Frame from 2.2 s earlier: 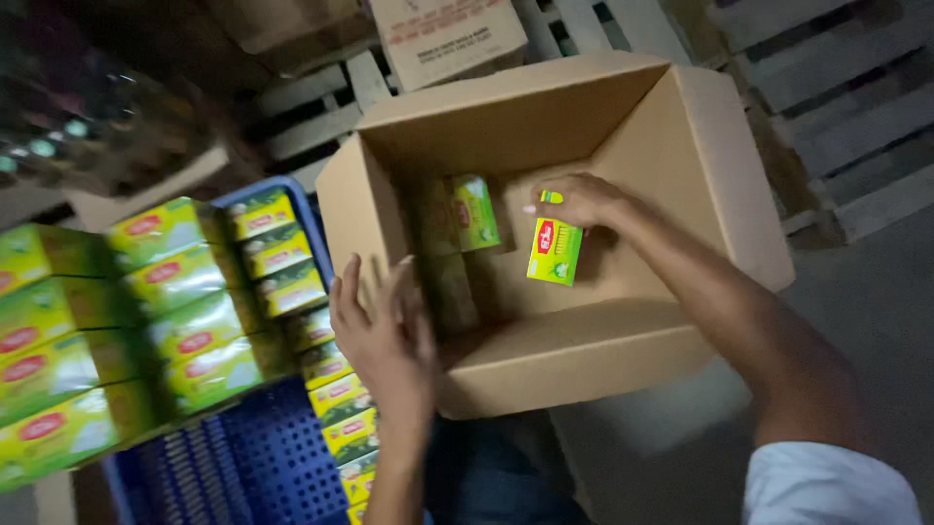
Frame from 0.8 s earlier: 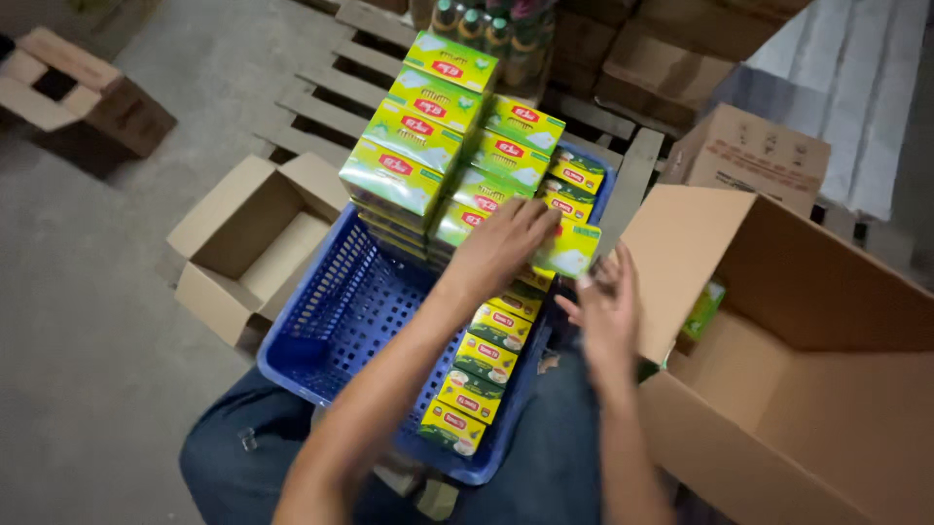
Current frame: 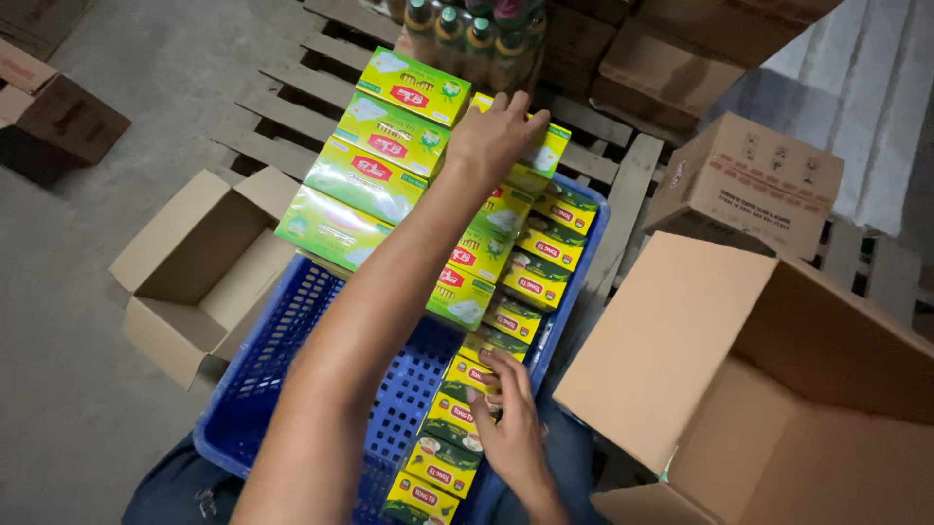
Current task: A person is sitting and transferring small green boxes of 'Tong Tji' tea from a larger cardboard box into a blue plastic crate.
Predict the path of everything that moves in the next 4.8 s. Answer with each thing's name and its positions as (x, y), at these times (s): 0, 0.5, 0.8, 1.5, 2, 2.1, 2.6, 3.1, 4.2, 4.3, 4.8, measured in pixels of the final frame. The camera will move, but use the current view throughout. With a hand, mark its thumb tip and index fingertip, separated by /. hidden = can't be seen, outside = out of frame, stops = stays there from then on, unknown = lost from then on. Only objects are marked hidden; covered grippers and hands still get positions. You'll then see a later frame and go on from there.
large open cardboard box: (773, 401) (773, 401) (773, 401) (773, 401) (773, 401) (773, 401) (773, 401) (796, 437) (751, 401) (741, 395) (779, 393)
left hand: (503, 143)/(539, 114) (496, 173)/(535, 103) (505, 176)/(523, 94) (509, 173)/(519, 85) (500, 168)/(521, 93) (501, 168)/(522, 91) (500, 230)/(526, 157) (659, 452)/(697, 411) (712, 473)/(699, 379) (691, 446)/(710, 353) (720, 394)/(747, 333)
right hand: (475, 390)/(480, 358) (465, 400)/(467, 370) (463, 403)/(463, 375) (461, 403)/(459, 378) (459, 401)/(458, 376) (461, 403)/(460, 376) (479, 426)/(472, 404) outside/(802, 508) outside/(710, 504) outside/(688, 519) outside

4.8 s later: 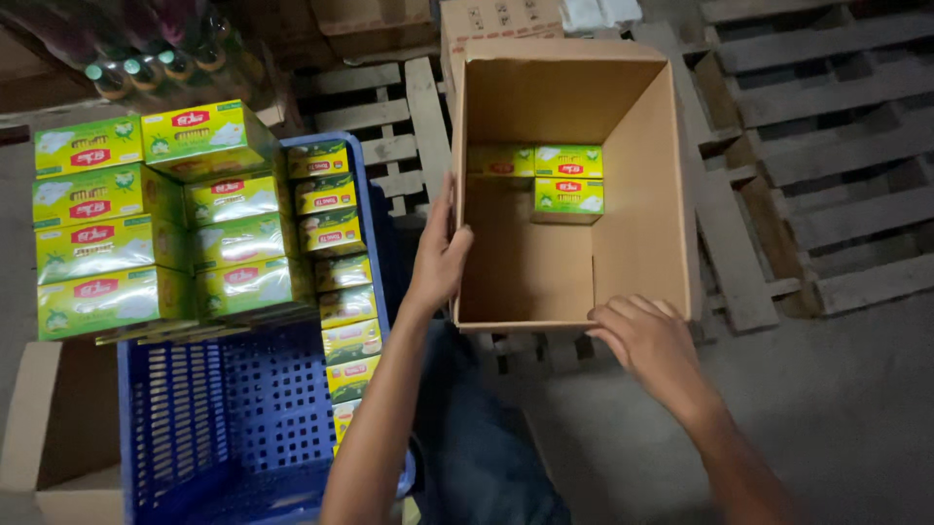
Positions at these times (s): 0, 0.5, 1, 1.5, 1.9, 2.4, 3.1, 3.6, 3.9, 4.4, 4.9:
green and yellow tea box: (568, 200) (561, 201) (561, 208) (561, 224) (554, 194) (547, 150) (357, 296) (258, 243) (226, 201) (201, 183) (201, 183)
large open cardboard box: (572, 197) (562, 226) (567, 236) (562, 239) (563, 237) (578, 223) (598, 194) stops
left hand: (463, 224)/(448, 169) (459, 228)/(440, 185) (460, 232)/(472, 216) (465, 236)/(473, 217) (464, 234)/(469, 202) (444, 246)/(423, 197) (354, 348)/(319, 275) (243, 278)/(218, 221) (219, 217)/(204, 177) (304, 200)/(246, 143) (272, 175)/(215, 136)
right hand: (589, 335)/(588, 325) (585, 211)/(584, 184) (572, 230)/(569, 181) (581, 238)/(569, 196) (562, 216)/(560, 168) (566, 189)/(566, 115) (385, 330)/(354, 259) (352, 349)/(345, 308) (353, 348)/(343, 319) (365, 344)/(349, 326) (357, 342)/(347, 329)

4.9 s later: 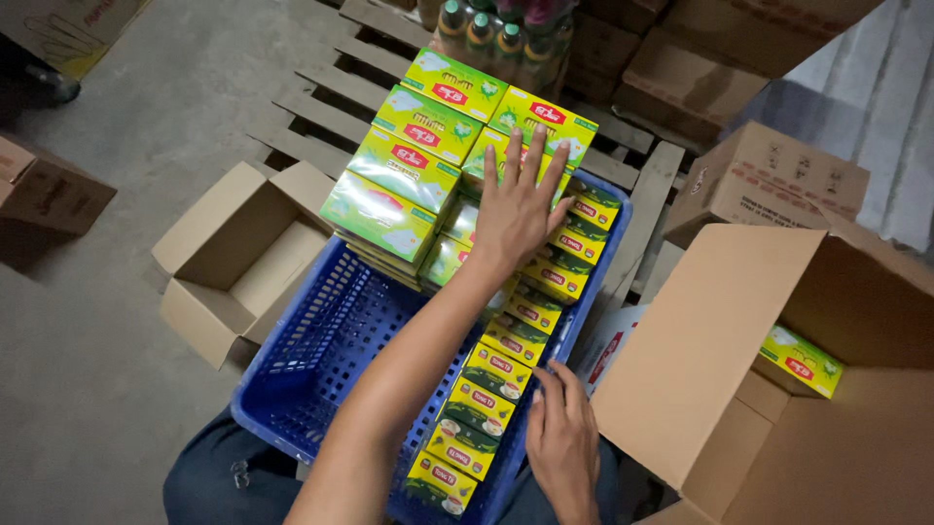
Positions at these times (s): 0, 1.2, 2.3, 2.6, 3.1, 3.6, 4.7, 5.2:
green and yellow tea box: (804, 365) (804, 365) (788, 356) (783, 355) (769, 373) (782, 393) (639, 388) (541, 297)
large open cardboard box: (795, 394) (795, 394) (733, 417) (747, 426) (758, 433) (763, 424) (803, 411) (803, 411)
left hand: (575, 199)/(568, 142) (643, 345)/(659, 277) (745, 465)/(761, 421) (739, 461)/(754, 419) (745, 462)/(760, 419) (737, 460)/(760, 415) (602, 422)/(648, 345) (532, 308)/(579, 276)
right hand: (539, 394)/(534, 372) outside/(607, 505) (787, 381)/(805, 356) (774, 392)/(804, 355) (772, 411)/(779, 361) (795, 426)/(800, 367) (634, 441)/(667, 351) (545, 384)/(589, 354)

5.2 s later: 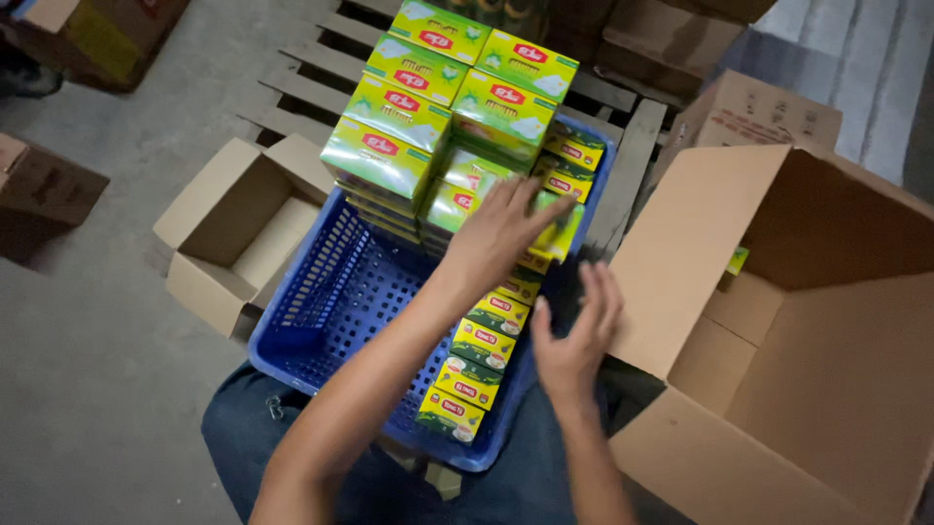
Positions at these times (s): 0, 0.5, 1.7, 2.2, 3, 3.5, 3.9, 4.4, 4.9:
green and yellow tea box: (537, 223) (497, 165) (485, 154) stops
green and yellow tea box: (737, 261) (737, 261) (737, 261) (737, 261) (737, 261) (725, 247) (737, 262) (776, 298) (921, 244)
large open cardboard box: (788, 335) (788, 335) (788, 335) (788, 335) (777, 352) (738, 362) (726, 362) (722, 340) (743, 337)
left hand: (529, 236)/(571, 196) (491, 199)/(559, 177) (534, 190)/(543, 164) (540, 188)/(531, 136) (735, 306)/(739, 225) (731, 310)/(735, 254) (729, 313)/(726, 256) (722, 315)/(724, 260) (659, 308)/(679, 255)
right hand: (545, 301)/(584, 266) (511, 321)/(521, 292) (504, 322)/(503, 298) (503, 328)/(501, 306) (769, 308)/(782, 277) (719, 288)/(747, 257) (724, 306)/(759, 271) (758, 324)/(794, 291) (845, 276)/outside

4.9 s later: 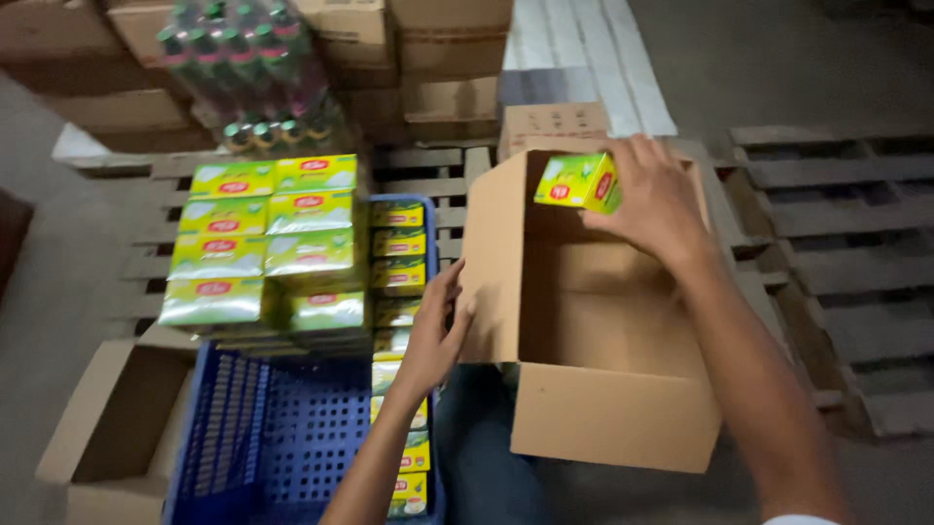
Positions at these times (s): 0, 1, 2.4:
green and yellow tea box: (578, 182) (331, 300) (286, 297)
large open cardboard box: (606, 292) (626, 267) (626, 267)
left hand: (469, 304)/(463, 260) (364, 327)/(355, 266) (145, 278)/(165, 258)
right hand: (579, 219)/(605, 152) (397, 329)/(411, 276) (343, 286)/(361, 251)

